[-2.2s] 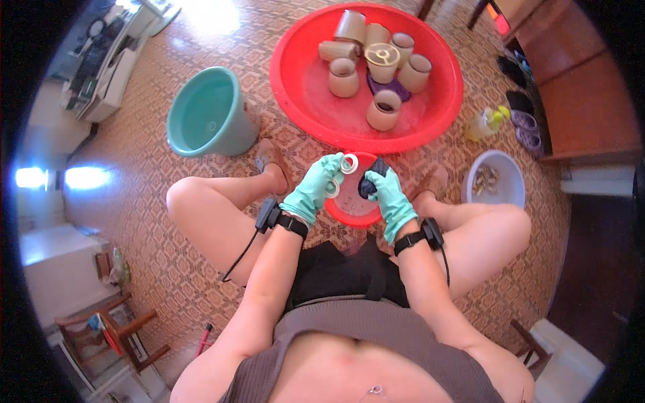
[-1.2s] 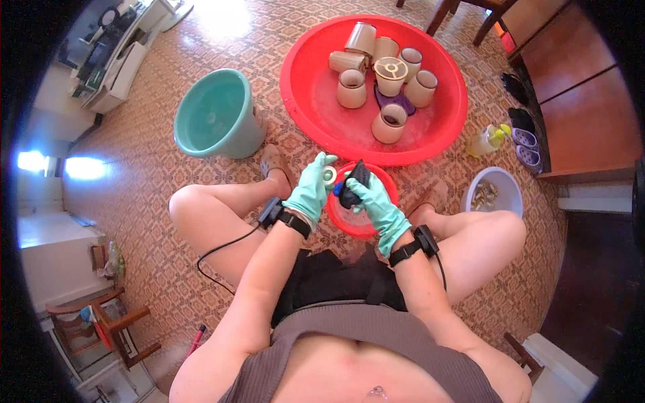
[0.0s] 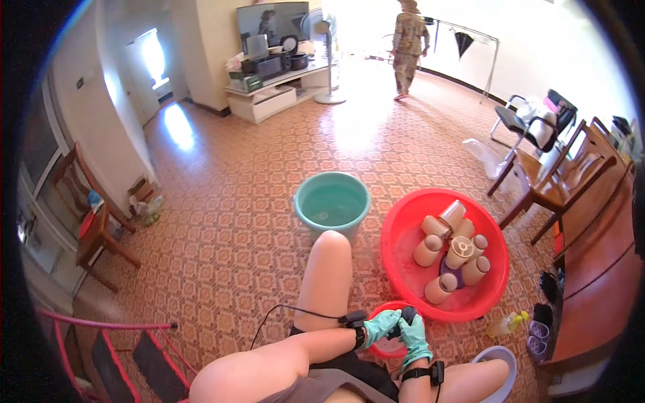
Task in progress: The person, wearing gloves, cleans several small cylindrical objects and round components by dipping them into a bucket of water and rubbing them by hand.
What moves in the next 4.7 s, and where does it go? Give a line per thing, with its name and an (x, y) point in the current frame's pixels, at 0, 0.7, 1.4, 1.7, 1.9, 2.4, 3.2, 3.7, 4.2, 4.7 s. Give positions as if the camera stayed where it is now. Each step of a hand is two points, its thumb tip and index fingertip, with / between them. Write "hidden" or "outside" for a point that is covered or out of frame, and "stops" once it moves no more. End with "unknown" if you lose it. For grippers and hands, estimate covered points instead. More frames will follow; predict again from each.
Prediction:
white plastic ring: hidden hidden hidden (398, 316) (397, 315) (396, 314) (384, 246) hidden hidden hidden
white plastic ring: hidden hidden hidden hidden hidden hidden hidden (357, 226) (393, 301) (393, 310)
left hand: (399, 308)/(402, 322) (396, 289)/(405, 309) (403, 299)/(407, 319) (401, 300)/(403, 316) (406, 301)/(407, 316) (399, 296)/(402, 316) (376, 232)/(392, 244) (358, 209)/(373, 213) (397, 280)/(413, 289) (392, 288)/(409, 296)
right hand: (401, 317)/(402, 313) (410, 305)/(407, 302) (411, 312)/(407, 315) (412, 314)/(408, 316) (410, 311)/(407, 314) (413, 314)/(412, 317) (425, 320)/(418, 322) (416, 314)/(414, 316) (397, 308)/(401, 308) (411, 310)/(410, 312)

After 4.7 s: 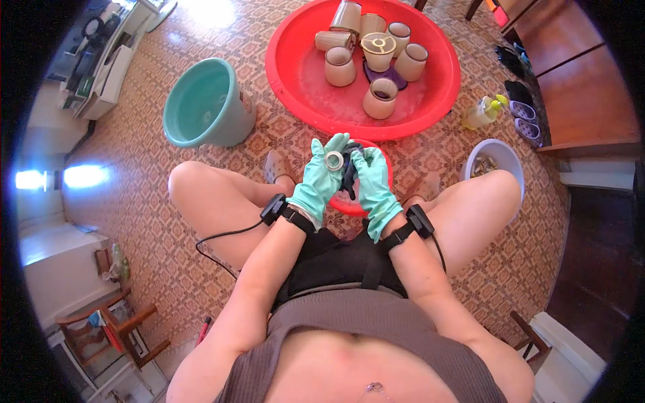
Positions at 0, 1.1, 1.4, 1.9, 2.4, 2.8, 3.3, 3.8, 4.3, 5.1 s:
dark scrubbing cloth: (350, 169) (341, 165) (352, 171) (350, 182) hidden hidden hidden (348, 200) (349, 193) (353, 169)
white plastic ring: (334, 160) (337, 160) (290, 141) hidden hidden hidden hidden hidden hidden hidden
handful of white plastic rings: hidden hidden hidden hidden hidden hidden hidden hidden (351, 190) (339, 162)
left hand: (314, 138)/(343, 133) (331, 145)/(354, 147) (270, 124)/(294, 117) (217, 80)/(228, 87) (306, 87)/(312, 88) (330, 90)/(336, 91) (328, 106)/(334, 109) (336, 124)/(348, 128) (337, 167)/(342, 169) (334, 145)/(354, 147)
right hand: (353, 150)/(355, 151) (335, 159)/(339, 157) (368, 153)/(369, 160) (356, 180)/(361, 171) (347, 188)/(351, 186) (347, 198)/(350, 199) (355, 201)/(358, 197) (362, 212)/(357, 204) (353, 195)/(351, 188) (364, 174)/(364, 147)

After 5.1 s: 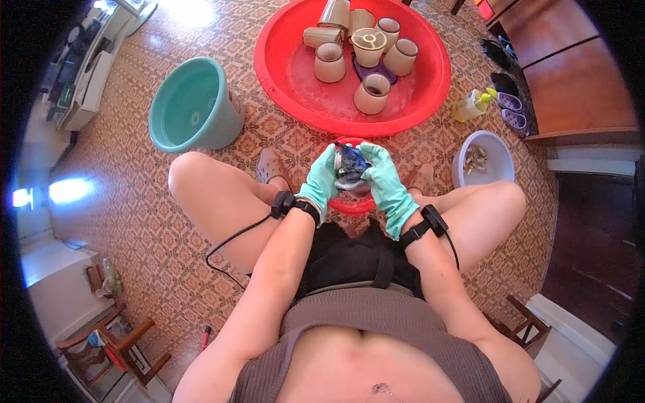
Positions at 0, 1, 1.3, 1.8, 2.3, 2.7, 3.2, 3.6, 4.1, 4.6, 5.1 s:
dark scrubbing cloth: (352, 166) (360, 184) (360, 187) (362, 179) (366, 162) (355, 157) (356, 170) (351, 163) (358, 161) (360, 163) (361, 166)
handful of white plastic rings: (337, 160) (347, 162) (347, 168) (354, 158) (350, 163) (347, 161) (343, 159) (334, 167) (337, 157) (337, 154) (345, 157)
left hand: (331, 143)/(351, 143) (334, 144)/(353, 147) (339, 144)/(357, 148) (353, 156)/(357, 153) (350, 159)/(349, 159) (356, 165)/(357, 161) (340, 156)/(343, 152) (333, 146)/(348, 142) (325, 138)/(346, 145) (327, 137)/(341, 143) (337, 136)/(346, 147)
right hand: (364, 171)/(362, 144) (345, 162)/(344, 154) (352, 159)/(350, 155) (362, 149)/(364, 150) (372, 140)/(369, 143) (348, 156)/(348, 149) (366, 146)/(359, 156) (341, 158)/(342, 154) (368, 138)/(366, 137) (359, 145)/(361, 143) (351, 155)/(352, 150)

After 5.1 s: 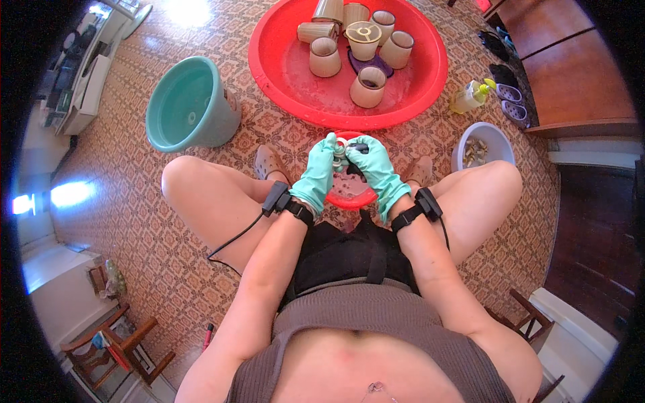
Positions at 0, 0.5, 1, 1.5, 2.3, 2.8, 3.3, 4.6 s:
dark scrubbing cloth: (357, 159) (355, 167) (363, 177) (351, 162) (348, 158) (363, 179) (358, 166) (360, 166)
handful of white plastic rings: (340, 151) (340, 154) (343, 168) (340, 155) hidden hidden (341, 153) hidden
left hand: (331, 130)/(341, 141) (333, 134)/(344, 144) (345, 149)/(349, 161) (333, 137)/(343, 147) (333, 136)/(340, 139) (350, 152)/(353, 152) (338, 140)/(346, 146) (348, 151)/(347, 147)
right hand: (346, 149)/(347, 144) (344, 150)/(344, 148) (349, 157)/(347, 159) (339, 150)/(346, 154) (337, 152)/(339, 151) (351, 157)/(354, 166) (362, 138)/(352, 145) (349, 157)/(350, 156)

